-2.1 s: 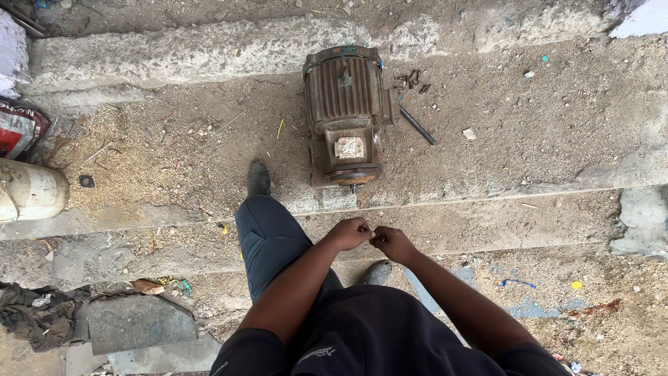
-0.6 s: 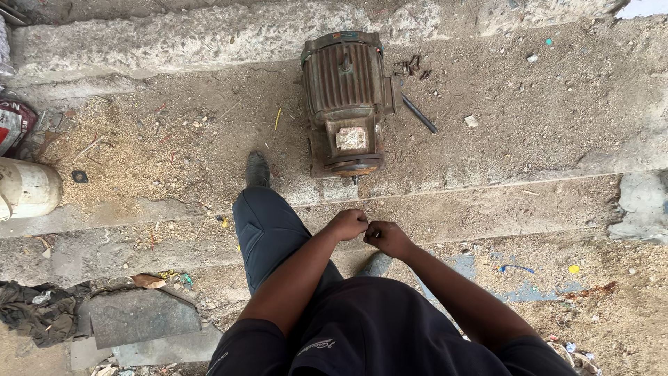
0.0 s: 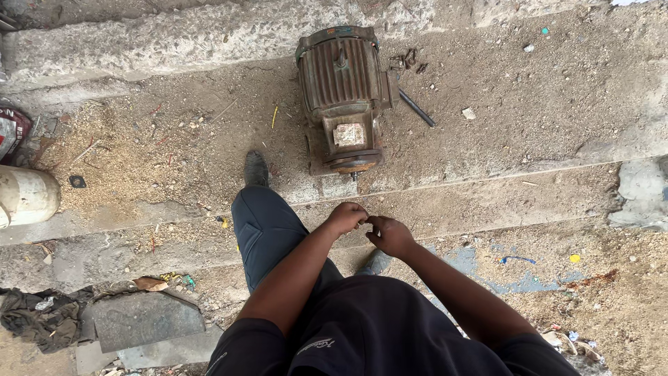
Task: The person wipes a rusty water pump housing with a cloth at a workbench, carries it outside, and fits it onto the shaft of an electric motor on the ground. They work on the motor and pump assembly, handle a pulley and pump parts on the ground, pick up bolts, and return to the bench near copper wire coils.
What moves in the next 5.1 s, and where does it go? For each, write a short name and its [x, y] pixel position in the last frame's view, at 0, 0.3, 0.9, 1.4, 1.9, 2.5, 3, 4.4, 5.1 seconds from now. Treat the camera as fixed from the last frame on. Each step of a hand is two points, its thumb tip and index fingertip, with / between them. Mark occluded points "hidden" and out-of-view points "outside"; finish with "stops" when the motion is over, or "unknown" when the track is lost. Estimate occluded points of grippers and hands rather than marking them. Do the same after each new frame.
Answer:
left hand: [370, 213]/[371, 216] [370, 213]/[371, 217] [369, 217]/[371, 220] [379, 226]/[380, 229] [401, 227]/[400, 228] [460, 177]/[451, 178] [451, 57]/[446, 58] outside outside
right hand: [363, 234]/[361, 219] [365, 233]/[363, 216] [367, 235]/[365, 220] [375, 242]/[376, 229] [402, 244]/[404, 233] [458, 191]/[465, 187] [458, 64]/[461, 52] outside outside

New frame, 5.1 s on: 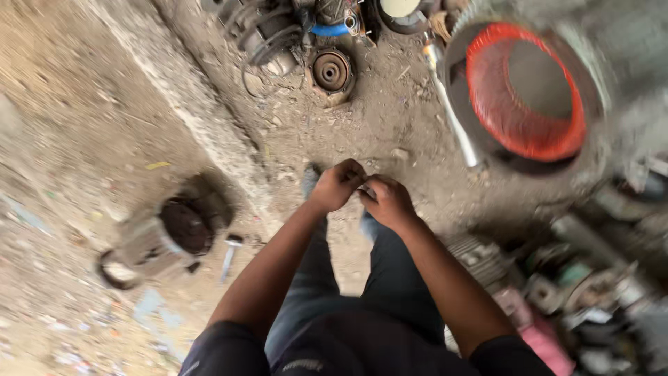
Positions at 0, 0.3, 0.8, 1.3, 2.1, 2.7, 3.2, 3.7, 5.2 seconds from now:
rusty round pump impeller: [330, 71] [330, 71] [327, 73] [330, 74] [345, 79] [390, 91] [382, 81] [371, 89] [377, 89]
left hand: [360, 178]/[359, 175] [343, 135]/[338, 137] [355, 105]/[316, 94] [356, 110]/[321, 102] [357, 111]/[323, 102] [356, 111]/[321, 101] [361, 80]/[365, 78] [365, 96]/[352, 85] [334, 91]/[324, 101]
right hand: [359, 194]/[362, 185] [353, 119]/[355, 112] [326, 80]/[327, 66] [330, 83]/[330, 69] [354, 82]/[356, 72] [403, 87]/[399, 83] [388, 74]/[375, 75] [374, 75]/[362, 86] [385, 110]/[386, 79]

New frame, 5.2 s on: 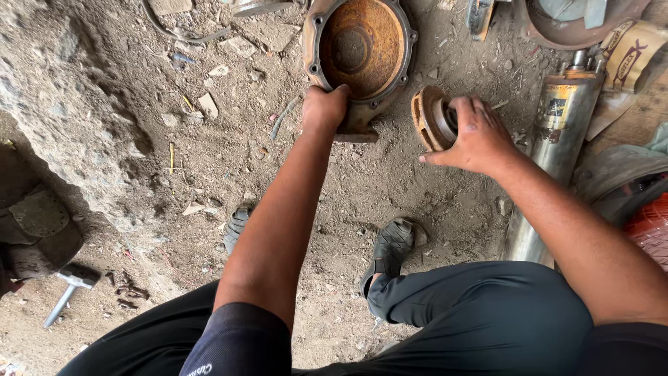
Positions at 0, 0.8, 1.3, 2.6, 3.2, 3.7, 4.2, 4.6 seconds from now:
rusty round pump impeller: [434, 119] [444, 128] [443, 115] [370, 148] [342, 140] [336, 131] hidden hidden
rusty pump housing: [361, 54] [312, 138] [336, 138] [310, 145] stops
left hand: [351, 85]/[324, 91] [289, 169]/[293, 182] [318, 172]/[316, 177] [255, 214]/[303, 212] outside/[261, 355] outside/[297, 345] [324, 355]/[296, 298] [311, 324]/[310, 305]
right hand: [428, 162]/[456, 104] [439, 169]/[459, 109] [440, 161]/[456, 96] [396, 198]/[373, 134] [365, 181]/[338, 129] [341, 196]/[316, 157] [191, 254]/[166, 234] outside

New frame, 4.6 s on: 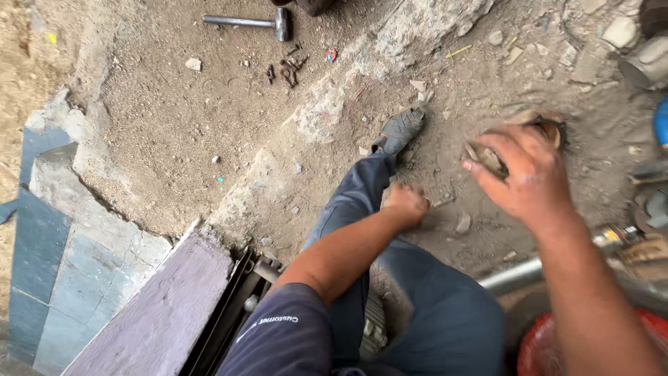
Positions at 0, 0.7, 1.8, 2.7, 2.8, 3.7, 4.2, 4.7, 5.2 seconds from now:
bunch of rusty bolts: [289, 68] [289, 68] [290, 91] [293, 75] [291, 73] [289, 86] [297, 78] [286, 79] [284, 75]
left hand: [421, 214]/[424, 205] [298, 140]/[284, 148] [240, 130]/[238, 138] [235, 131]/[233, 139] [234, 132]/[232, 139] [237, 135]/[235, 142] [238, 134]/[235, 142] [241, 131]/[238, 138] [247, 117]/[244, 126]
right hand: [467, 164]/[477, 140] [343, 178]/[352, 171] [297, 87]/[299, 85] [292, 68]/[298, 70] [291, 71]/[294, 68] [290, 85]/[295, 78] [304, 67]/[311, 66] [296, 57]/[299, 53] [272, 102]/[279, 103]

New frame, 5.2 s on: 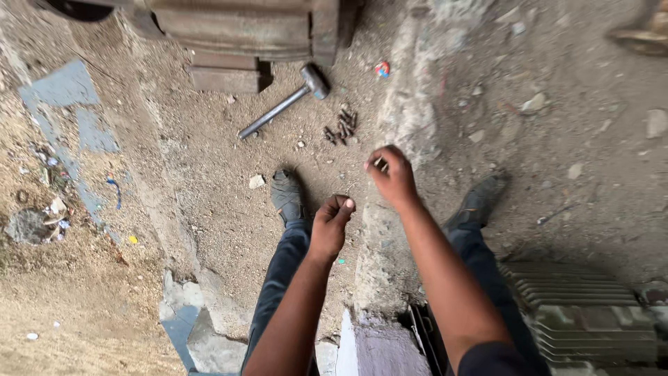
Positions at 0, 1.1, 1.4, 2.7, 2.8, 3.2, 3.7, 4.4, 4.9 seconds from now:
left hand: [354, 196]/[355, 206] outside unknown
right hand: [362, 161]/[370, 157] outside outside outside outside outside outside outside unknown

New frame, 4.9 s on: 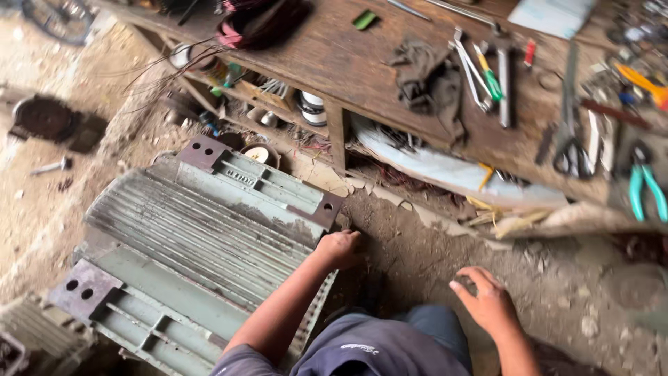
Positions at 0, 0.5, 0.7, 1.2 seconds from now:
dirty dark gray cloth: [428, 81] [428, 81] [428, 81] [462, 3]
left hand: [366, 258]/[356, 238] [391, 181]/[377, 170] [399, 157]/[384, 148] [367, 116]/[354, 105]
right hand: [455, 284]/[461, 272] [443, 134]/[438, 102] [435, 115]/[421, 72] [486, 15]/outside

